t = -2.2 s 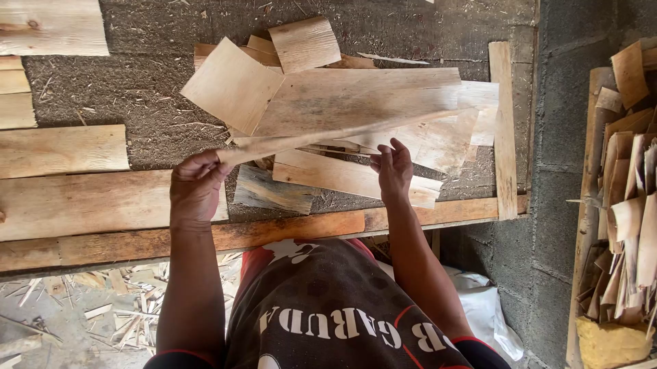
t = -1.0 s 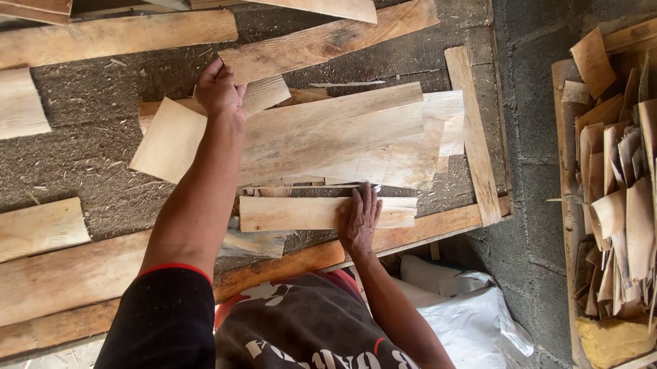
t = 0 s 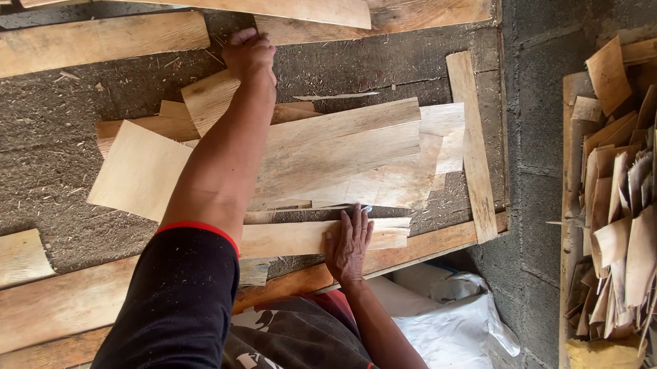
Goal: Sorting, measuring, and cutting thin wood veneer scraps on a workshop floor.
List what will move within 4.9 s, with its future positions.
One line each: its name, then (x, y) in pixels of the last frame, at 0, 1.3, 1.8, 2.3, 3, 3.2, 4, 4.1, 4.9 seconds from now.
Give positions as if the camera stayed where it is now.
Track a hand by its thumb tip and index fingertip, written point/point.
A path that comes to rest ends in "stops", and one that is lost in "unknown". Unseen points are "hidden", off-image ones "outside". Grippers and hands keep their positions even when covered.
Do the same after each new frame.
long brown knotted veneer strip: (380, 19) (378, 15) (439, 78) stops
pale split veneer strip: (316, 238) (319, 237) (312, 238) (319, 251) (332, 247) (342, 247) (326, 239) (327, 235) (325, 242)
blue-grey stained veneer piece: (254, 271) (254, 271) (254, 271) (254, 271) (243, 276) (261, 269) (285, 264) (285, 264) (267, 259)
short dark-mottled veneer strip: hidden hidden hidden hidden (216, 250) (216, 250) (225, 263) (219, 277) (187, 279)
left hand: (265, 37)/(258, 32) (281, 47)/(253, 28) (204, 168)/(201, 161) (172, 303)/(164, 300) (206, 293)/(189, 281) (217, 290)/(212, 275) (223, 261)/(216, 256) (214, 272)/(208, 267) (184, 277)/(183, 273)
right hand: (329, 231)/(346, 209) (327, 232)/(344, 210) (325, 235)/(341, 212) (325, 249)/(342, 222) (349, 249)/(336, 237) (355, 249)/(342, 237) (334, 245)/(330, 235) (335, 242)/(332, 232) (282, 291)/(276, 255)

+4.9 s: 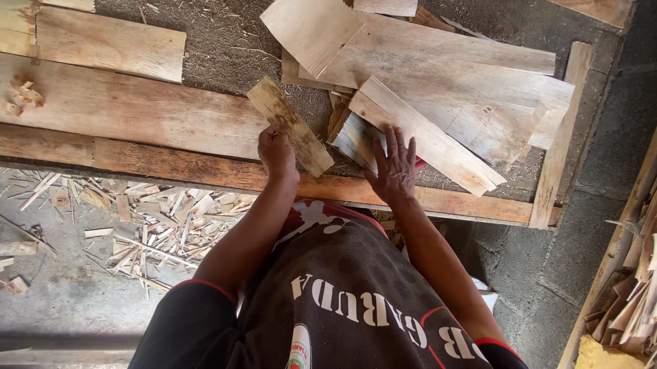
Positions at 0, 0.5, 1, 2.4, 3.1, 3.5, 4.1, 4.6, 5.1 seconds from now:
pale split veneer strip: (426, 136) (429, 122) (429, 114) stops
blue-grey stained veneer piece: (359, 141) (391, 114) (393, 108) (391, 114) stops
short dark-mottled veneer strip: (291, 125) (310, 119) (312, 117) (319, 136) stops
short brown veneer strip: (359, 124) (359, 124) (359, 124) (405, 182) (391, 127) (381, 102) (388, 77) (400, 73) (425, 32)
red utility knife: (420, 162) (420, 162) (420, 162) (420, 162) (419, 156) (415, 154) (406, 161) (479, 106) (491, 59)
left hand: (284, 127)/(281, 125) (306, 126)/(304, 121) (328, 140)/(315, 132) (319, 139)/(304, 129) (336, 126)/(344, 125) (330, 108)/(332, 104) (332, 85)/(323, 72) (338, 71)/(339, 67) (356, 4)/(357, 20)
right hand: (360, 177)/(373, 137) (405, 129)/(401, 123) (410, 127)/(414, 131) (455, 190)/(449, 192) (434, 157)/(425, 155) (419, 162)/(409, 153) (405, 158)/(405, 159) (484, 95)/(483, 91) (471, 52)/(476, 53)

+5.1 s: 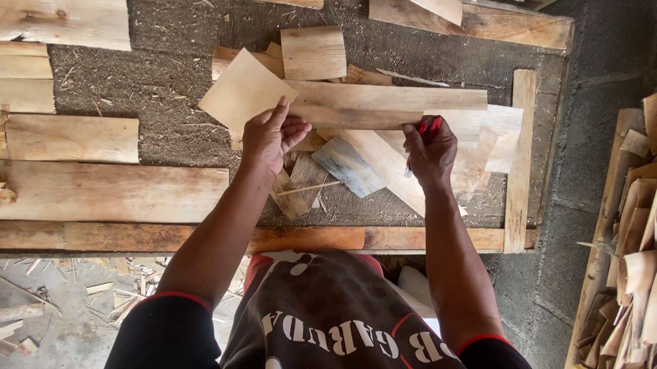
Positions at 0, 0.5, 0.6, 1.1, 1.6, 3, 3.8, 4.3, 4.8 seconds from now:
short brown veneer strip: (356, 118) (377, 43) (374, 37) (366, 8) stops
red utility knife: (423, 138) (428, 95) (425, 85) (417, 53) (415, 45) (420, 38) (430, 16) (420, 30) (415, 34)
long wide pale veneer strip: (439, 8) (439, 8) (439, 8) (439, 8) (439, 8) outside outside outside outside
left hand: (286, 102)/(293, 109) (310, 45)/(310, 35) (316, 43)/(312, 27) (301, 12)/(306, 1) (291, 3)/outside (330, 17)/outside (327, 15)/outside (324, 18)/outside (321, 17)/outside
right hand: (407, 127)/(413, 127) (427, 61)/(431, 62) (422, 53)/(429, 55) (414, 21)/(415, 25) (415, 15)/(418, 17) (423, 5)/(428, 10) outside (414, 4)/(417, 8) (409, 10)/(414, 11)

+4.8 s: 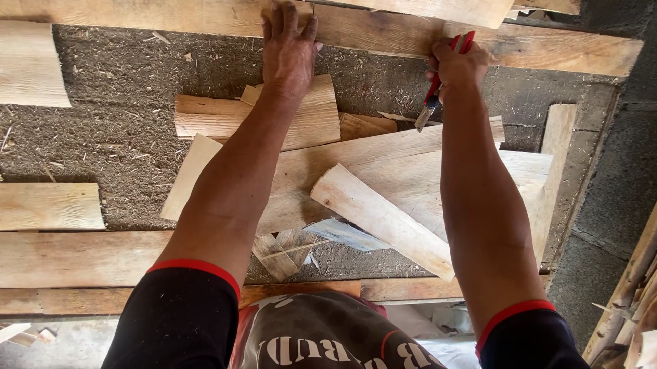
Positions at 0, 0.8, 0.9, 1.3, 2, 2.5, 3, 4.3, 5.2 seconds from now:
short brown veneer strip: (378, 31) (371, 32) (372, 32) (370, 34) (372, 32) (397, 31) (392, 32) (391, 35) (338, 24)
red utility knife: (439, 80) (441, 76) (440, 76) (437, 78) (441, 78) (449, 75) (601, 88) (608, 77) (425, 43)
left hand: (319, 44)/(310, 12) (319, 42)/(306, 13) (318, 44)/(306, 14) (313, 40)/(306, 11) (323, 36)/(327, 30) (366, 57)/(388, 22) (361, 47)/(387, 19) (364, 52)/(383, 24) (364, 60)/(405, 30)
right hand: (435, 44)/(441, 45) (430, 42)/(436, 44) (430, 44)/(436, 44) (431, 44)/(434, 46) (432, 49)/(434, 46) (461, 42)/(460, 46) (642, 79)/(622, 72) (588, 120)/(620, 87) (430, 78)/(434, 31)

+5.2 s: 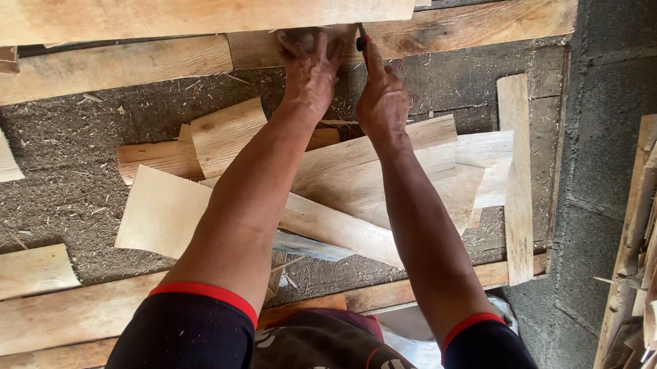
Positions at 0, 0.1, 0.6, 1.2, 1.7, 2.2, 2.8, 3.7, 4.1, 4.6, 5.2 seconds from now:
red utility knife: (364, 49) (364, 48) (367, 45) (368, 70) (368, 87) (374, 84) (364, 51) (375, 87) (370, 45) (374, 55) (384, 72)
left hand: (311, 77)/(344, 40) (308, 78)/(344, 41) (322, 60)/(345, 32) (307, 69)/(341, 30) (311, 71)/(341, 37) (308, 68)/(341, 42) (314, 71)/(332, 37) (320, 65)/(345, 29) (319, 57)/(347, 30) (321, 57)/(347, 27) (325, 70)/(348, 35)
right hand: (379, 81)/(370, 36) (377, 79)/(372, 37) (382, 63)/(372, 35) (381, 87)/(377, 58) (377, 106)/(374, 76) (386, 104)/(378, 76) (376, 66)/(372, 35) (384, 101)/(377, 70) (383, 59)/(379, 31) (391, 73)/(376, 48) (396, 89)/(385, 64)

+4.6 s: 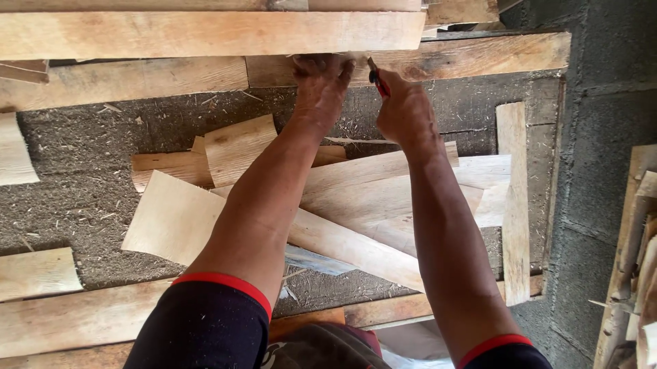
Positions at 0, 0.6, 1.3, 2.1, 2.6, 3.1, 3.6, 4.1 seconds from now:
red utility knife: (378, 82) (387, 97) (372, 76) (377, 116) (379, 79) (373, 70) (378, 104) (385, 168)
right hand: (394, 99)/(380, 76) (398, 114)/(388, 90) (387, 91)/(376, 65) (387, 137)/(381, 111) (389, 95)/(388, 70) (387, 87)/(381, 59) (393, 125)/(384, 100) (405, 183)/(403, 187)

